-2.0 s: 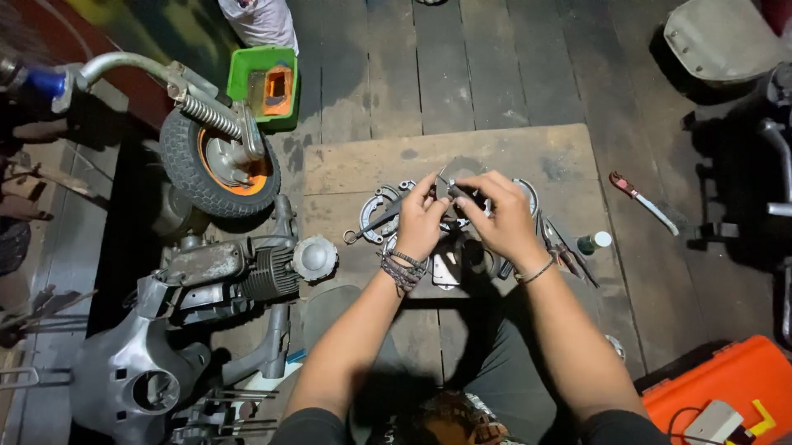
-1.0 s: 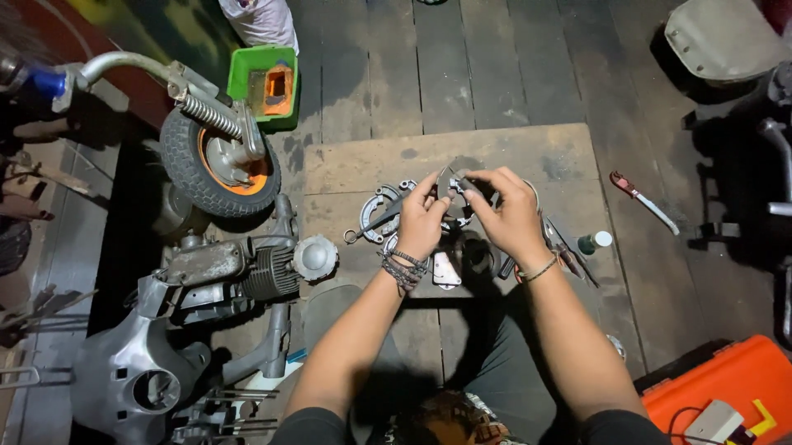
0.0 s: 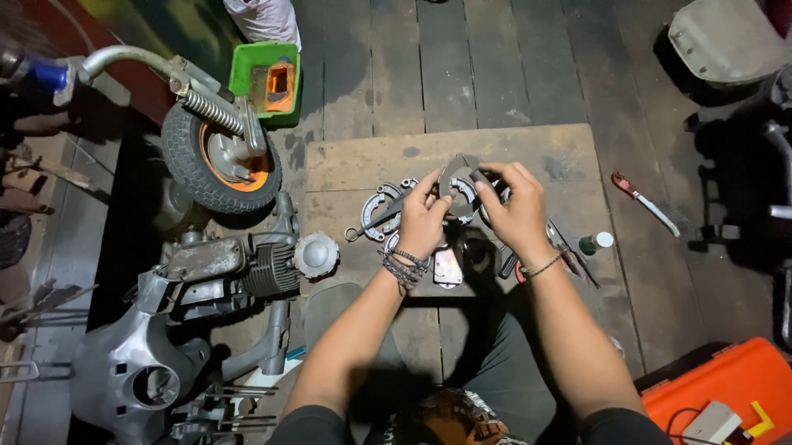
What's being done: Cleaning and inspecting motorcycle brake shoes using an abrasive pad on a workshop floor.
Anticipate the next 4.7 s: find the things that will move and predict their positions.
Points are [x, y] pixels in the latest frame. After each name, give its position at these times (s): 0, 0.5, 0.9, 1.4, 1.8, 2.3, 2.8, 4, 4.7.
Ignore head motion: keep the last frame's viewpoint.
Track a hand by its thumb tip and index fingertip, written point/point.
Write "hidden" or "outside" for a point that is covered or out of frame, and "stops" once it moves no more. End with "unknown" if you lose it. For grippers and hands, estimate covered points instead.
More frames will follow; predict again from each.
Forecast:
small black-handled scraper tool: [480, 179] [491, 168] [495, 169] [475, 180] [462, 190] [469, 184] [466, 188] [476, 180] [479, 178]
left hand: [448, 199]/[444, 169] [446, 198]/[441, 167] [449, 201]/[446, 170] [443, 183]/[446, 170] [441, 184]/[444, 168] [441, 185]/[444, 169] [441, 186]/[443, 172] [449, 196]/[446, 172] [444, 193]/[442, 170]
right hand: [478, 186]/[479, 169] [488, 177]/[498, 158] [494, 175]/[504, 159] [474, 184]/[475, 169] [463, 195]/[461, 180] [469, 187]/[470, 173] [466, 195]/[465, 178] [476, 186]/[475, 168] [477, 183]/[479, 167]

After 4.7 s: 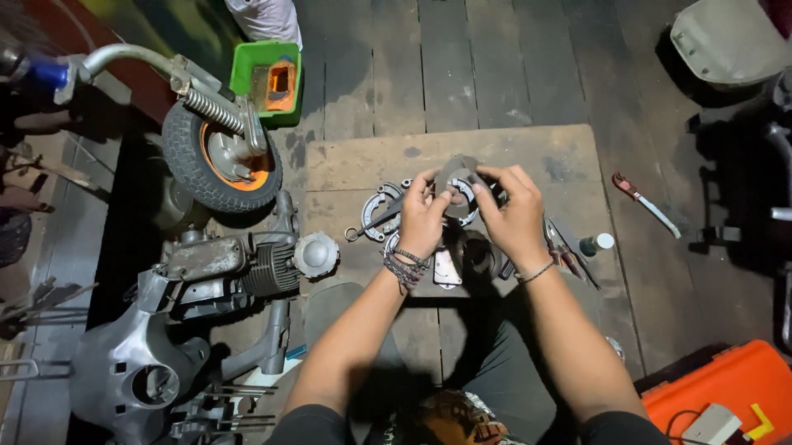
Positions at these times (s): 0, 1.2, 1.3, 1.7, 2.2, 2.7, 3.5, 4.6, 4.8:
left hand: [444, 196]/[441, 173] [430, 184]/[433, 174] [430, 182]/[434, 170] [437, 186]/[438, 171] [441, 189]/[438, 171] stops
right hand: [476, 185]/[477, 169] [488, 182]/[492, 165] [489, 181]/[494, 166] [479, 183]/[484, 168] [471, 191]/[469, 175] [473, 187]/[472, 169] [465, 193]/[462, 175] [485, 176]/[490, 161] [475, 184]/[477, 169]

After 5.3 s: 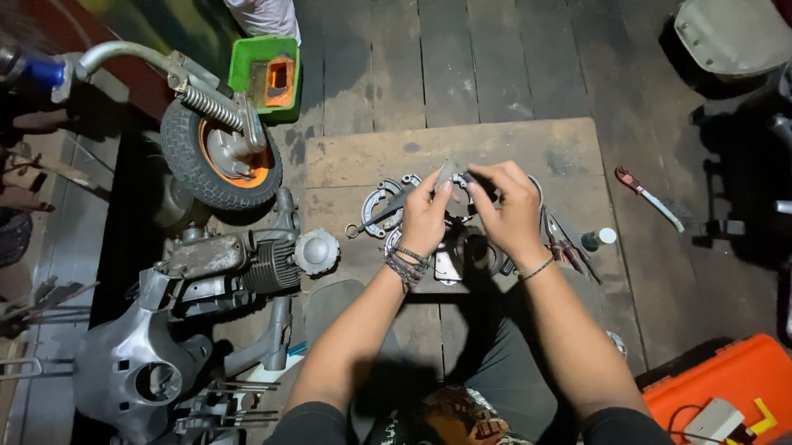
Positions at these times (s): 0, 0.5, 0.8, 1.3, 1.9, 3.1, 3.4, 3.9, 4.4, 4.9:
small black-handled scraper tool: [471, 179] [465, 184] [463, 185] [470, 181] [467, 183] [464, 185] [463, 186] [458, 199] [463, 189] [457, 196]
right hand: [471, 185]/[468, 167] [466, 190]/[463, 172] [465, 191]/[461, 175] [471, 186]/[467, 172] [469, 188]/[464, 173] [469, 190]/[461, 174] [469, 191]/[460, 175] [460, 202]/[453, 188] [468, 196]/[461, 179] [461, 200]/[454, 185]

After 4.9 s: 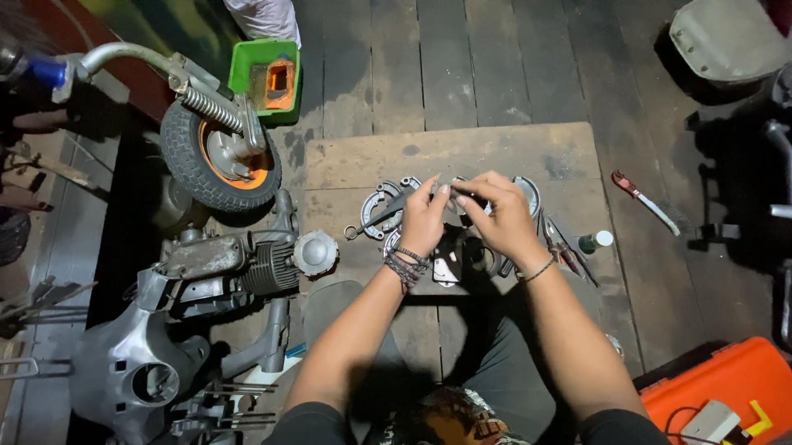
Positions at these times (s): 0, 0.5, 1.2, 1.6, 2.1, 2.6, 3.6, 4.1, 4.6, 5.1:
small black-handled scraper tool: [457, 195] [459, 191] [455, 196] [463, 188] [458, 197] [470, 183] [469, 181] [465, 185] stops
right hand: [460, 200]/[453, 185] [465, 198]/[457, 183] [460, 202]/[452, 187] [469, 195]/[461, 179] [462, 202]/[454, 188] [476, 189]/[469, 172] [472, 191]/[470, 175] [468, 192]/[465, 175] stops

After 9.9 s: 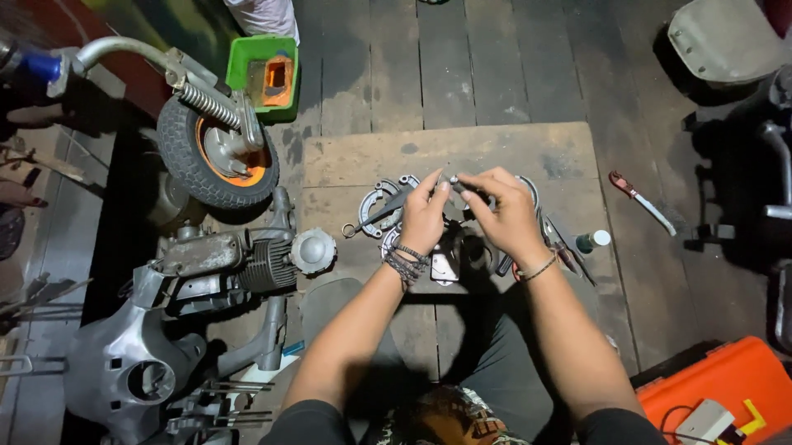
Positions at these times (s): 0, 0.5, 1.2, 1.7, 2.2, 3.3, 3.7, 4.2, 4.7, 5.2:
small black-handled scraper tool: [460, 188] [473, 181] [475, 183] [468, 188] [475, 181] [468, 187] [462, 192] [470, 185] stops
right hand: [467, 194]/[459, 178] [478, 188]/[472, 171] [479, 190]/[474, 172] [473, 193]/[465, 177] [479, 188]/[474, 171] [472, 193]/[466, 176] [468, 199]/[459, 181] [476, 189]/[468, 173] stops

